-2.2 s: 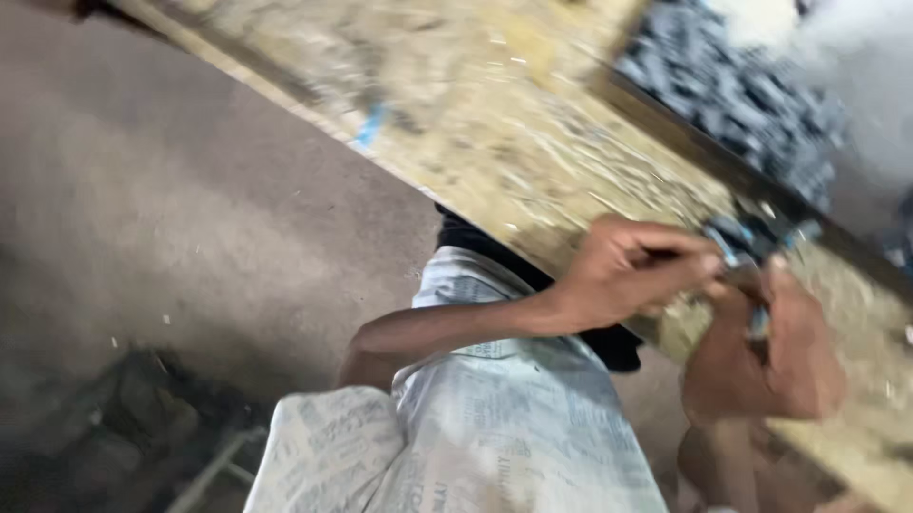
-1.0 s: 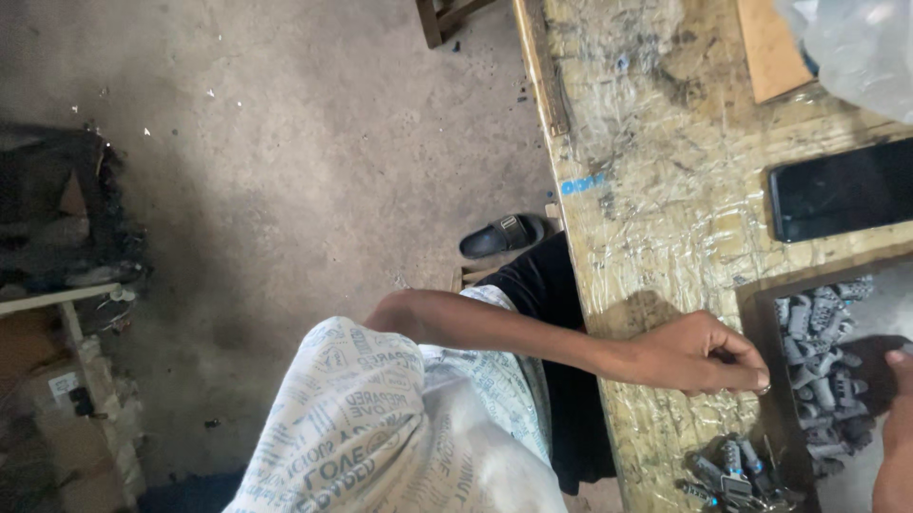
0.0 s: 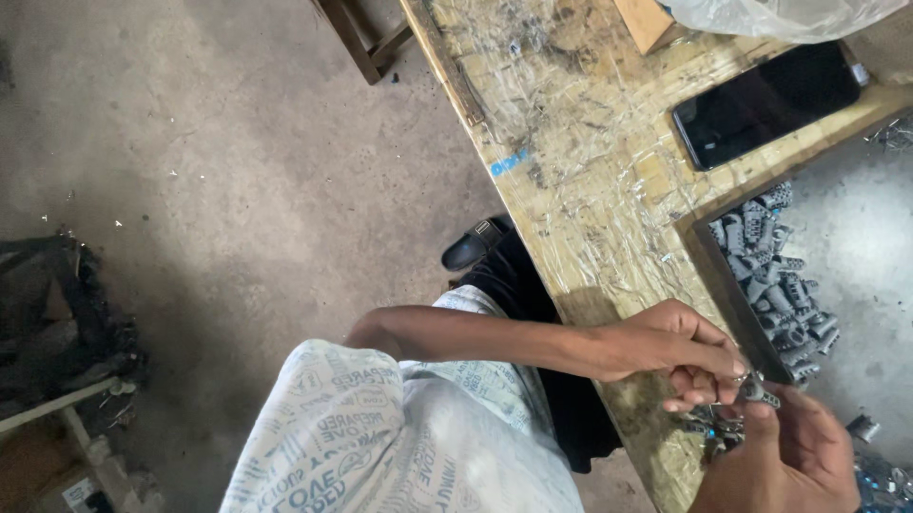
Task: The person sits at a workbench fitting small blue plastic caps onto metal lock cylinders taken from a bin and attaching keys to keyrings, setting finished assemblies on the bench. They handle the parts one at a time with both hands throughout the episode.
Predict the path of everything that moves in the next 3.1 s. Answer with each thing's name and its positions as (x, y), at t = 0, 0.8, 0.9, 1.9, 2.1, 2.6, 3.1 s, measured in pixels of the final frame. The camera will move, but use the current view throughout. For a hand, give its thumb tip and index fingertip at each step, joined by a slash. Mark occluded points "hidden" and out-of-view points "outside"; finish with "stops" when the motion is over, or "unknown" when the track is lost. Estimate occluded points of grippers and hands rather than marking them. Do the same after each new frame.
grey slotted lock cylinder: (756, 390) (724, 380) (723, 380) (718, 378) (714, 379) (716, 386) (687, 399)
left hand: (731, 365)/(729, 389) (712, 358)/(704, 378) (710, 358)/(701, 377) (709, 355)/(697, 372) (707, 360)/(697, 373) (714, 369)/(690, 381) (693, 379)/(680, 388)
right hand: (760, 405)/(772, 398) (710, 383)/(716, 365) (710, 381)/(715, 365) (706, 382)/(722, 365) (703, 387)/(717, 371) (717, 395)/(719, 367) (686, 406)/(711, 394)

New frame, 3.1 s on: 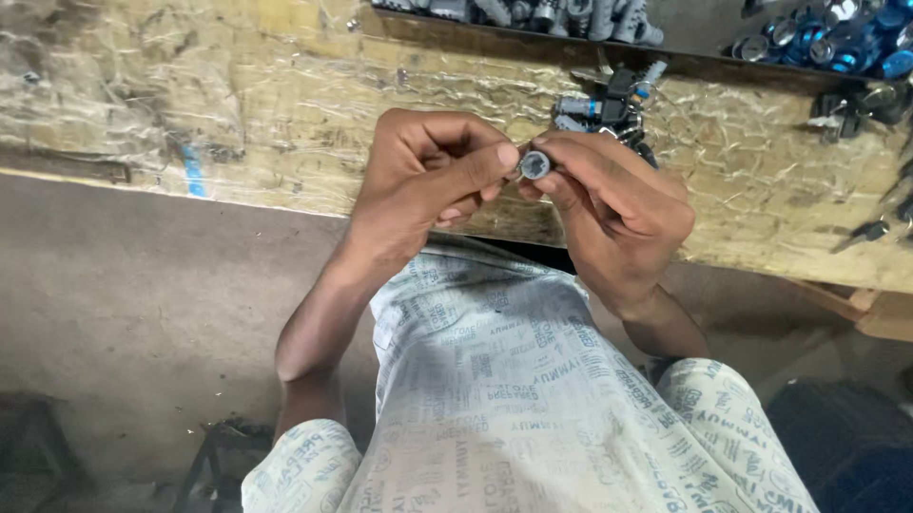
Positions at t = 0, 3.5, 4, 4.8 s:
grey slotted lock cylinder: (534, 165) (465, 148) (511, 168) (541, 255)
blue round cap: hidden hidden (684, 30) (544, 247)
left hand: (507, 154)/(513, 169) (460, 142)/(453, 136) (513, 167)/(507, 154) (555, 252)/(564, 255)
right hand: (542, 169)/(543, 138) (753, 94)/(763, 89) (682, 56)/(698, 52) (532, 261)/(555, 252)

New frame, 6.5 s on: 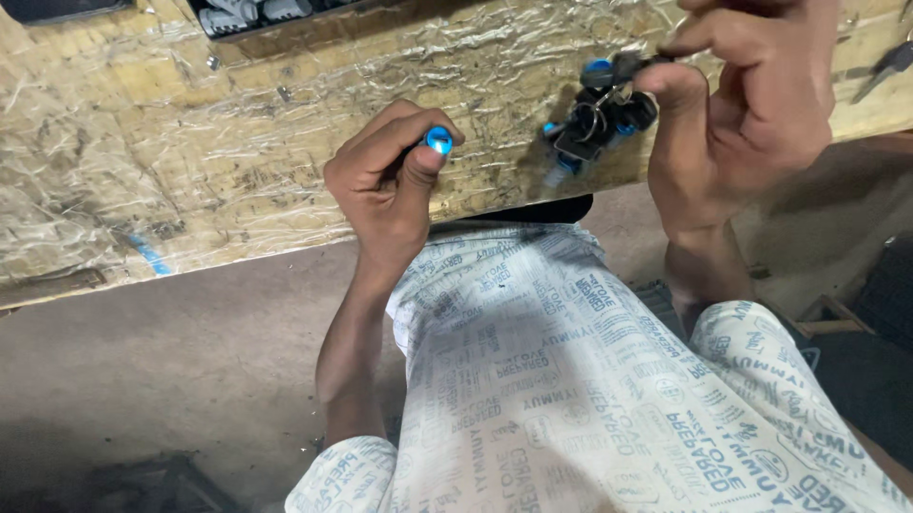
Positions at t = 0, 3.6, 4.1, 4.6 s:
bunch of black keys with lock cylinders: (599, 111) (522, 53) stops
left hand: (439, 146)/(453, 127) (529, 123)/(550, 115) (442, 89)/(441, 79) (455, 92)/(459, 82)
right hand: (632, 47)/(687, 22) (569, 110)/(561, 97) unknown

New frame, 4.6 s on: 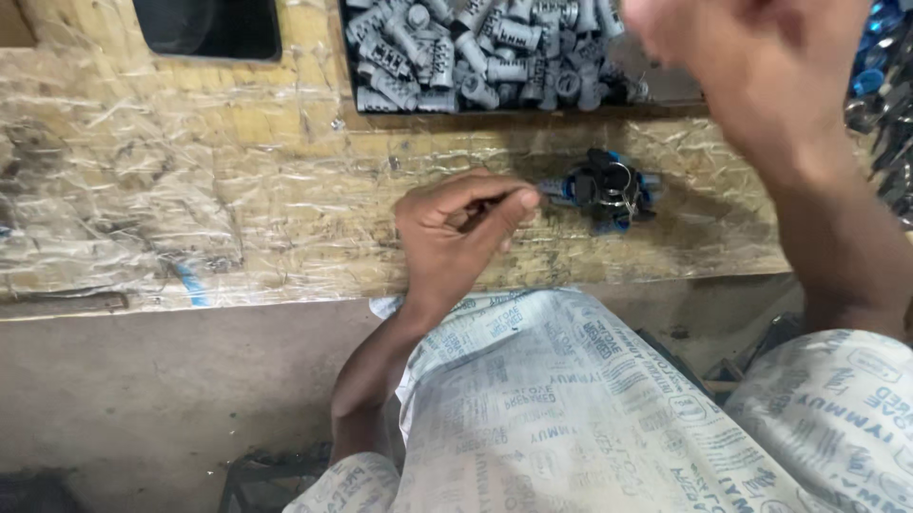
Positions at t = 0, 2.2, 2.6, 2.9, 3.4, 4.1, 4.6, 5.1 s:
grey slotted lock cylinder: (666, 30) (666, 30) (666, 30) (666, 30) (666, 30) (627, 176) (606, 254) (600, 259)
left hand: (526, 192)/(529, 183) (487, 169)/(491, 172) (546, 210)/(564, 209) (546, 237)/(564, 230) (547, 251)/(553, 242) (493, 198)/(513, 206) (585, 252)/(584, 273) (578, 254)/(571, 259)

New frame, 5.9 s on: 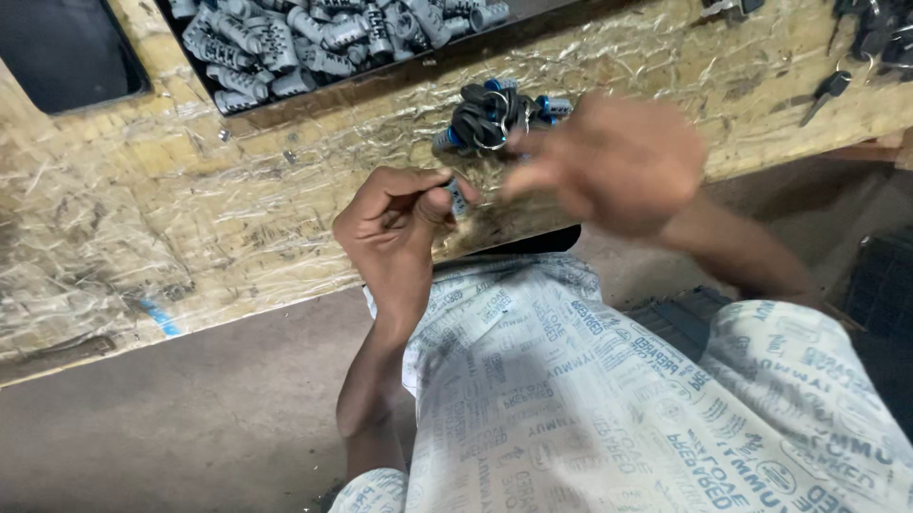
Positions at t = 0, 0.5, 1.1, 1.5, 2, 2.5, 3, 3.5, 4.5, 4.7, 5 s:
bunch of black keys with lock cylinders: (492, 118) (492, 118) (492, 118) (492, 118) (492, 118) (483, 137) (552, 116) (549, 126) (529, 179) (507, 115) (536, 66)
grey slotted lock cylinder: (455, 197) (414, 186) (469, 220) (518, 299) (483, 275) hidden hidden hidden hidden hidden hidden
blue round cap: hidden hidden (514, 122) (517, 282) (482, 263) (345, 194) (349, 192) (338, 194) hidden hidden hidden
left hand: (443, 188)/(442, 182) (406, 190)/(403, 179) (467, 222)/(461, 210) (518, 288)/(493, 273) (472, 263)/(501, 249) (350, 202)/(355, 180) (352, 197)/(353, 174) (342, 201)/(346, 179) (497, 183)/(481, 151) (452, 149)/(442, 109) (454, 123)/(452, 93)

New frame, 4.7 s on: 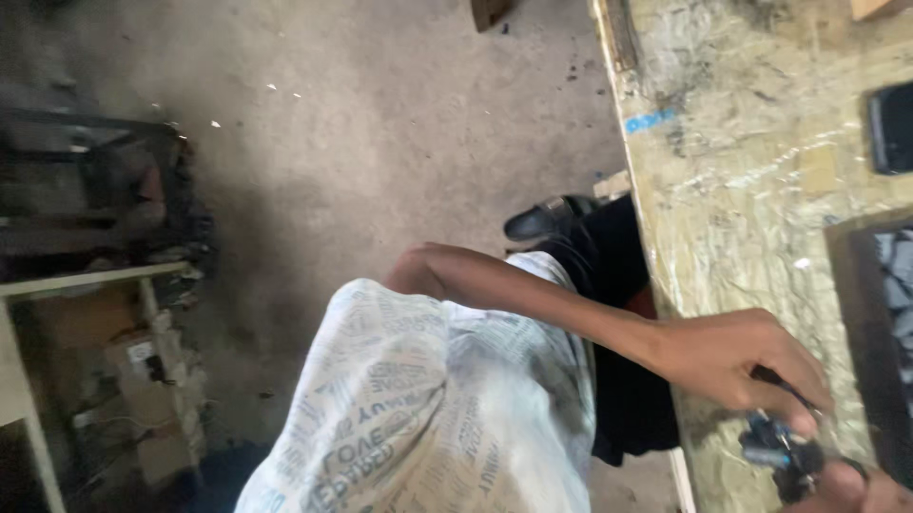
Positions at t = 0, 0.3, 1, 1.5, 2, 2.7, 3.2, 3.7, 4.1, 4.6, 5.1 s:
bunch of black keys with lock cylinders: (782, 453) (782, 459) (774, 487) (859, 455) (811, 441) (812, 413) outside hidden hidden hidden hidden
left hand: (806, 432)/(832, 422) (817, 430)/(830, 423) (804, 495)/(802, 462) (869, 452)/(835, 421) (831, 415)/(828, 389) (810, 307)/(832, 357) (760, 299)/(744, 330) (748, 335)/(739, 353) (755, 342)/(750, 353) (763, 356)/(761, 360) (786, 338)/(783, 337)
right hand: (857, 454)/(857, 459) (851, 486)/(864, 497) (824, 503)/(813, 494) outside (848, 478)/(865, 430) (880, 510)/(879, 423) outside outside outside outside outside

